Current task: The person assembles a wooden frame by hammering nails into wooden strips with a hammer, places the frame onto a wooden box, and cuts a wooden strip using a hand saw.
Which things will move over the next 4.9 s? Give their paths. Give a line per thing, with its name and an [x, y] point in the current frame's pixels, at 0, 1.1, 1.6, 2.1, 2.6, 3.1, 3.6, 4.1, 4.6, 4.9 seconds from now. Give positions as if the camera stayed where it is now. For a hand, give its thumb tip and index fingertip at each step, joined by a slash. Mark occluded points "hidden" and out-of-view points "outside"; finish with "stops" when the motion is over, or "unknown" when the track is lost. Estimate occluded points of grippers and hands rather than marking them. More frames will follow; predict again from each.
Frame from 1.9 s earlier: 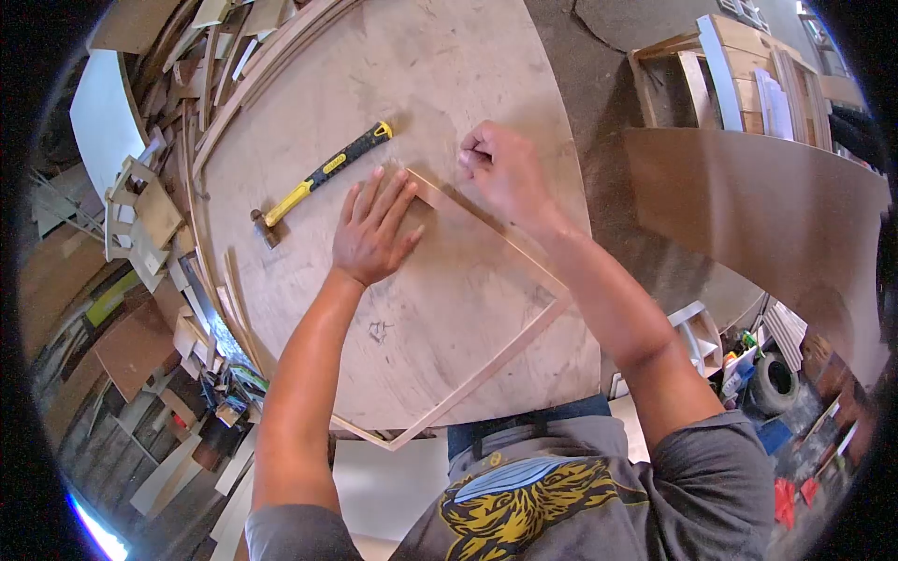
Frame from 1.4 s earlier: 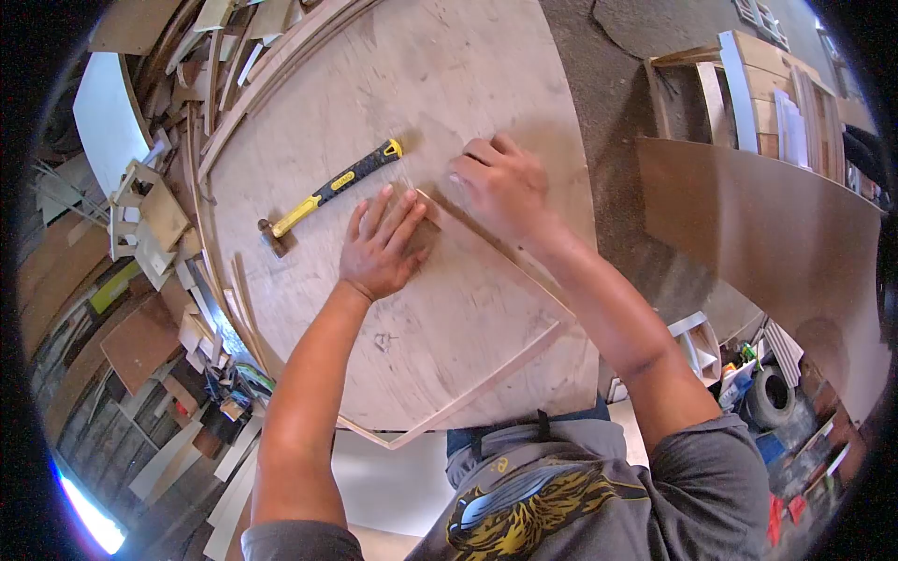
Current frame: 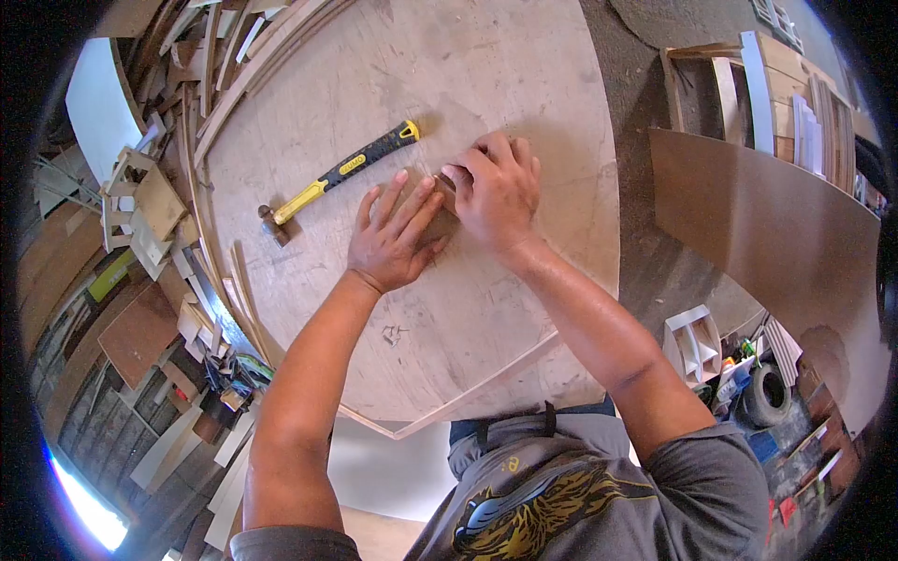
yellow and black hammer: [337, 175] [337, 175] [337, 175] [337, 175] [337, 175] [325, 174] [539, 131] [531, 207] stops
right hand: [451, 171]/[458, 169] [453, 178]/[459, 176] [452, 178]/[458, 176] [452, 177]/[459, 176] [449, 182]/[460, 161] [352, 160]/[353, 148] [578, 202]/[578, 162] [569, 273]/[571, 231] [562, 284]/[565, 243] [561, 287]/[565, 242]

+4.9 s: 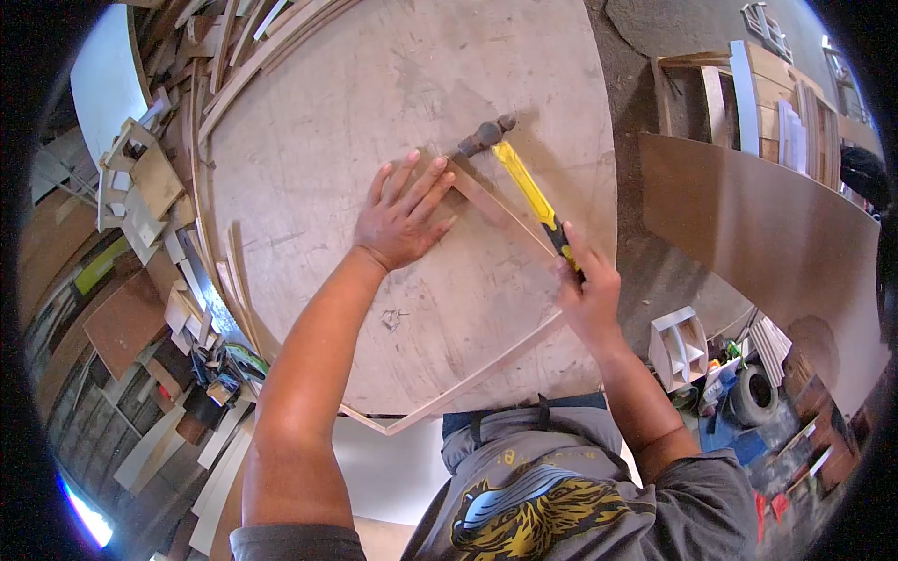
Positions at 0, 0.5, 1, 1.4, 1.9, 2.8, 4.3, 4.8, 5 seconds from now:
yellow and black hammer: [532, 194] [532, 184] [535, 186] [548, 171] [547, 181] [536, 187] [542, 179] [547, 171] [550, 173]
right hand: [564, 267]/[569, 222] [572, 257]/[572, 213] [575, 251]/[574, 213] [579, 243]/[580, 203] [574, 256]/[576, 214] [581, 253]/[573, 214] stops

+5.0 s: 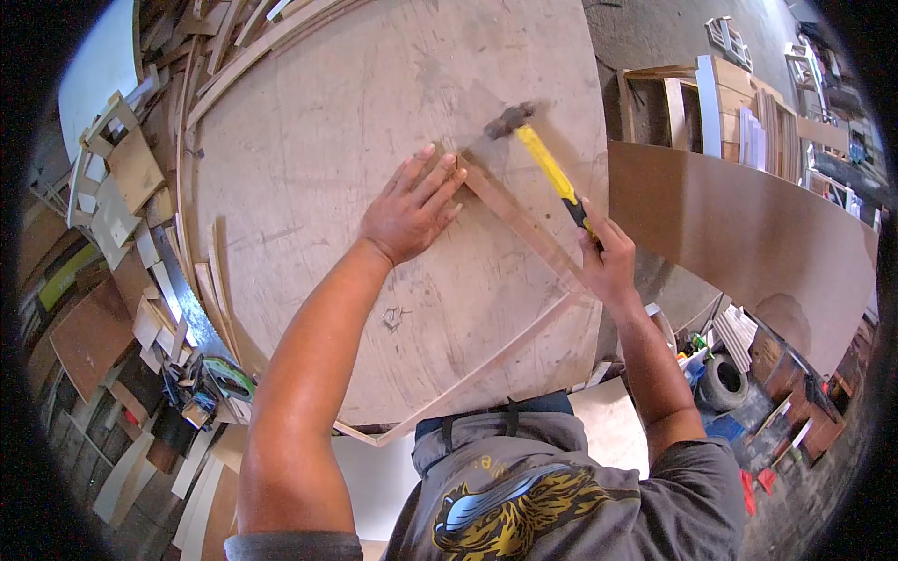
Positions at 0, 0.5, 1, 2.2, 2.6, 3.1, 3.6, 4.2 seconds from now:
yellow and black hammer: [553, 170] [549, 174] [547, 169] [532, 119] stops
rectangular wooden frame: [523, 224] [523, 224] [523, 224] [523, 224] [516, 237] [517, 229] [491, 198] [458, 177]
left hand: [453, 211]/[461, 173] [450, 210]/[461, 173] [454, 209]/[462, 172] [472, 227]/[473, 183] [560, 312]/[566, 273] [379, 292]/[350, 273] [331, 340]/[312, 323] [326, 350]/[303, 338]
right hand: [580, 239]/[579, 201] [578, 240]/[578, 203] [576, 234]/[575, 201] [598, 275]/[610, 262] [584, 305]/[599, 287] [577, 303]/[590, 283] [565, 277]/[571, 257] [431, 311]/[424, 306]

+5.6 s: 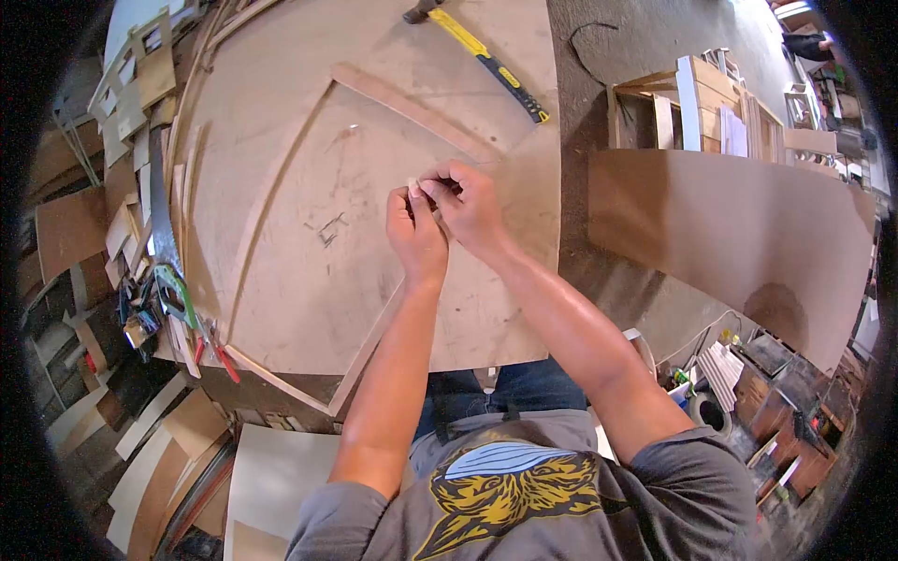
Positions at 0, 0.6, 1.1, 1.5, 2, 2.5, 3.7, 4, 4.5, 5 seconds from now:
small metal nail: [417, 184] [512, 112] [494, 144] stops
left hand: [415, 188]/[427, 195] [481, 182]/[477, 150] stops
right hand: [427, 184]/[426, 183] [513, 117]/[514, 113] [498, 142]/[503, 139] stops

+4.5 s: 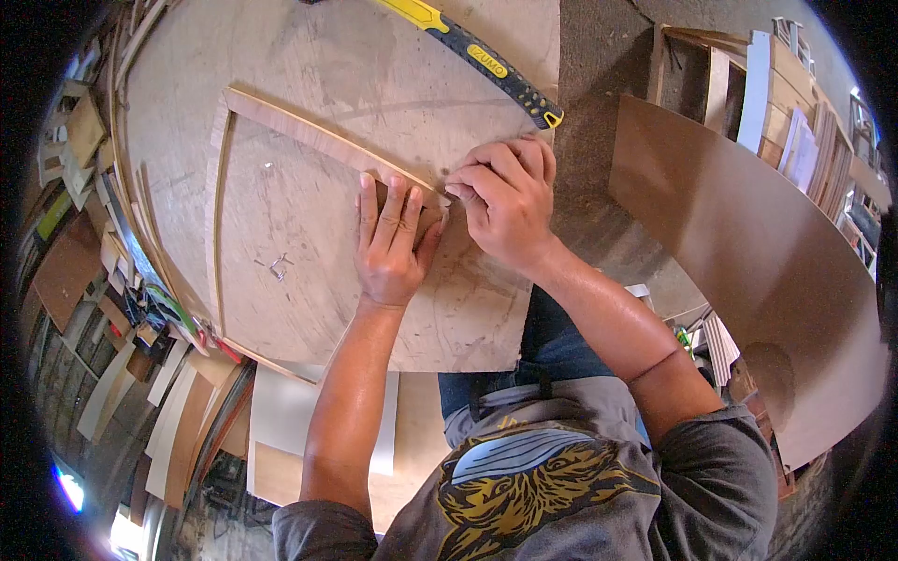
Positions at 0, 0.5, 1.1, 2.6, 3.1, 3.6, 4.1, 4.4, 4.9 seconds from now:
yellow and black hammer: [452, 35] [452, 35] [452, 35] [556, 184] [554, 199] [547, 201] [566, 176] [553, 193] [537, 209]
right hand: [458, 182]/[460, 182] [455, 186]/[456, 184] [451, 188]/[459, 189] [599, 222]/[599, 184] [592, 242]/[595, 208] [590, 242]/[590, 208] [605, 223]/[604, 186] [597, 237]/[596, 200] [585, 242]/[582, 208]

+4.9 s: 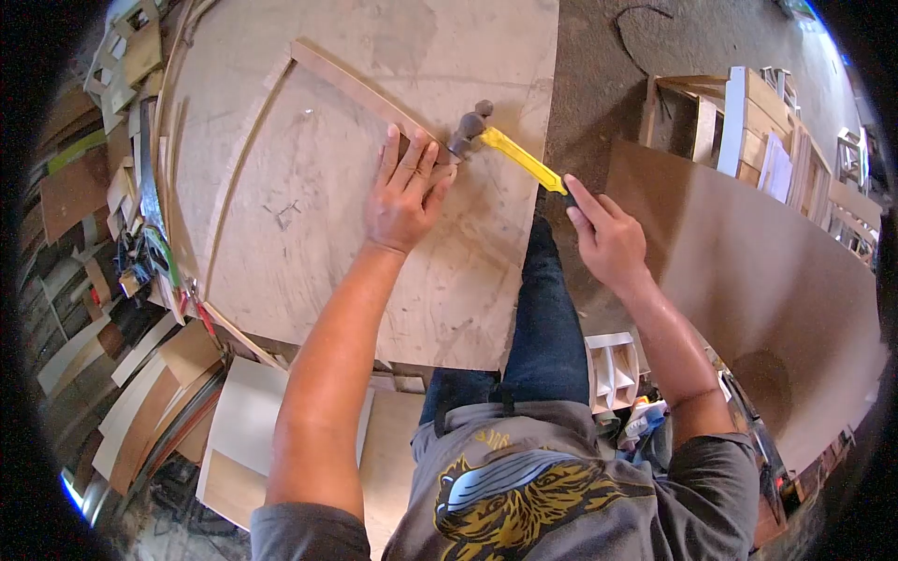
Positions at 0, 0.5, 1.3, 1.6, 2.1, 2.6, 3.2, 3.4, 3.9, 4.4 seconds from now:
yellow and black hammer: [533, 165] [536, 179] [542, 167] [530, 182] [533, 181] [538, 170] [509, 93] [465, 43] [461, 51] [461, 51]
left hand: [442, 176]/[432, 141] [442, 178]/[434, 144] [445, 180]/[435, 146] [443, 179]/[431, 145] [441, 183]/[432, 149] [441, 185]/[430, 149] [439, 181]/[429, 148] [436, 185]/[427, 151] [263, 229]/[246, 214] [217, 249]/[202, 230]
right hand: [575, 206]/[571, 172] [571, 221]/[571, 186] [563, 229]/[567, 195] [561, 231]/[563, 197] [564, 228]/[567, 194] [558, 231]/[560, 199] [526, 158]/[537, 122] [483, 102]/[491, 63] [418, 264]/[435, 255] [312, 321]/[345, 323]

